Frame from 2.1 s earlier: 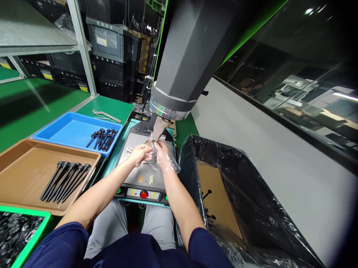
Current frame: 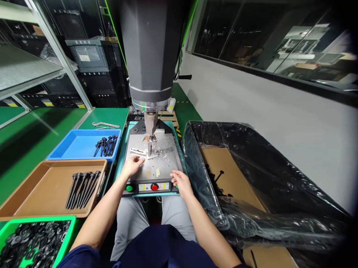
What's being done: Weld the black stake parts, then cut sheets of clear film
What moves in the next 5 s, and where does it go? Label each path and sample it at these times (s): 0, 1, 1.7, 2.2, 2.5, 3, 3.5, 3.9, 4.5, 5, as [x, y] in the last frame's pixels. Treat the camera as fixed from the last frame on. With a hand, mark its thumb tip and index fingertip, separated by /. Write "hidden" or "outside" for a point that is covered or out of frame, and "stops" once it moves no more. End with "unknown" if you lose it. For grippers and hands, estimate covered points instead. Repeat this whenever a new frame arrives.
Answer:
black plastic stake: [151, 144] [151, 144] [151, 144] [151, 144] [151, 144] [152, 142] [151, 143] [152, 168] [150, 178] [142, 181]
right hand: [172, 173]/[172, 172] [179, 185]/[186, 180] [180, 187]/[185, 181] [182, 185]/[186, 180] [167, 185]/[166, 181] [153, 149]/[156, 141] [150, 137]/[151, 135] [153, 159]/[154, 158] [144, 183]/[151, 174] [138, 186]/[139, 177]

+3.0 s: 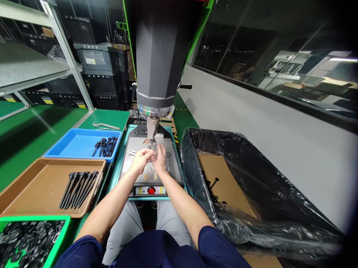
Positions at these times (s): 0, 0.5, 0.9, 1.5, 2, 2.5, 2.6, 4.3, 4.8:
black plastic stake: [152, 145] [151, 145] [152, 170] [150, 178] [142, 181] [60, 177] [61, 183] [65, 188] [65, 188]
left hand: [154, 151]/[152, 154] [151, 145]/[148, 149] [148, 147]/[145, 151] [147, 183]/[148, 175] [142, 185]/[145, 182] [65, 181]/[64, 179] [64, 186]/[61, 186] [27, 257]/[24, 260] [110, 215]/[108, 206]
right hand: [153, 152]/[156, 144] [151, 140]/[151, 138] [153, 161]/[153, 160] [144, 184]/[151, 175] [138, 186]/[139, 177] [144, 190]/[145, 180] [146, 193]/[146, 184] unknown

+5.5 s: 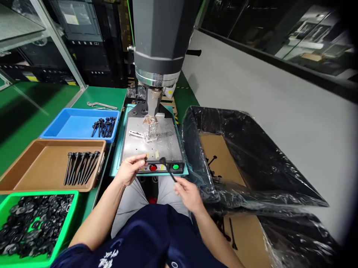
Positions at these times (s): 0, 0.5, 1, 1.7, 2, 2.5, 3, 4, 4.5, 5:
clear plastic film: [152, 130] [152, 130] [152, 130] [152, 130] [152, 130] [152, 130] [153, 129] [157, 122] [155, 122] [158, 124]
black plastic stake: [169, 170] [159, 171] [161, 170] [161, 171] [161, 168] [161, 174] [160, 142] [151, 131] stops
small black round cap: [145, 159] [149, 162] [152, 161] [155, 159] [156, 157] [155, 161] hidden hidden hidden hidden
left hand: [146, 162]/[145, 156] [148, 165]/[147, 158] [150, 164]/[149, 158] [154, 164]/[153, 157] [155, 161]/[155, 156] [149, 147]/[146, 139] [150, 126]/[146, 129] [146, 115]/[146, 112] stops
right hand: [177, 183]/[174, 178] [169, 181]/[163, 175] [169, 182]/[163, 177] [164, 183]/[158, 184] [161, 180]/[154, 177] [154, 157]/[153, 159] [155, 141]/[160, 135] [152, 121]/[153, 117] stops

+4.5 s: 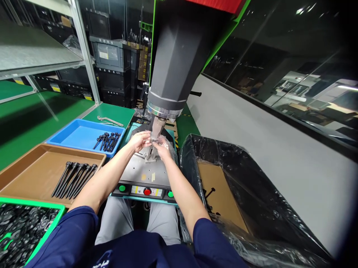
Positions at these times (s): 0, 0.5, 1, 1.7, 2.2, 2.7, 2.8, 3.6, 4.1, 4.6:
left hand: [150, 136]/[151, 133] [150, 138]/[150, 134] [152, 146]/[148, 138] [152, 143]/[146, 138] [151, 142]/[146, 138] [128, 156]/[124, 150] [121, 168]/[117, 161] [121, 186]/[116, 177] [118, 182]/[116, 176] [145, 152]/[142, 144]
right hand: [153, 142]/[155, 139] [154, 144]/[155, 139] [164, 146]/[167, 139] [153, 165]/[153, 159] [154, 166]/[152, 162] [173, 183]/[171, 182] [175, 188]/[178, 182] [172, 194]/[180, 184] [172, 194]/[180, 185] [178, 191]/[180, 186]

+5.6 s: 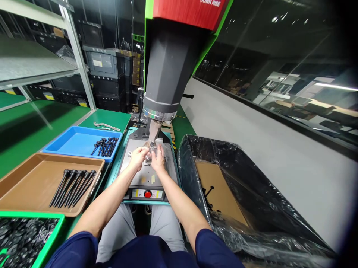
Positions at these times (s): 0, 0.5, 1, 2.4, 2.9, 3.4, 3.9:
black plastic stake: [152, 149] [151, 161] [150, 176] [148, 181] [137, 195] [67, 184] [51, 189]
small black round cap: hidden hidden hidden [146, 178] [136, 191] [70, 174] hidden
left hand: [150, 148]/[147, 151] [148, 147]/[145, 148] [142, 152]/[140, 154] [150, 193]/[148, 191] [140, 208]/[142, 212] [75, 189]/[73, 185] [59, 187]/[58, 187]
right hand: [152, 152]/[156, 144] [151, 143]/[151, 142] [153, 164]/[152, 163] [141, 184]/[145, 173] [136, 197]/[134, 188] [135, 196]/[132, 191] [145, 199]/[141, 196]

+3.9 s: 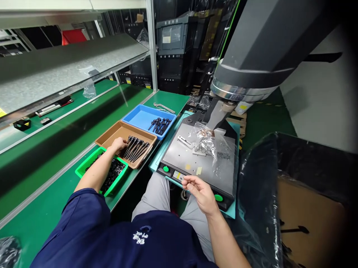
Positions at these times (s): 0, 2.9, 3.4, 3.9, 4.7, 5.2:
small black round cap: hidden [110, 178] [142, 170] [177, 173] [180, 173] [182, 175]
black plastic stake: hidden hidden hidden outside [186, 189] [188, 188]
left hand: [128, 146]/[127, 146] [112, 179]/[107, 181] [141, 169]/[142, 166] [179, 179]/[179, 172] [178, 174]/[180, 170] [181, 178]/[183, 172]

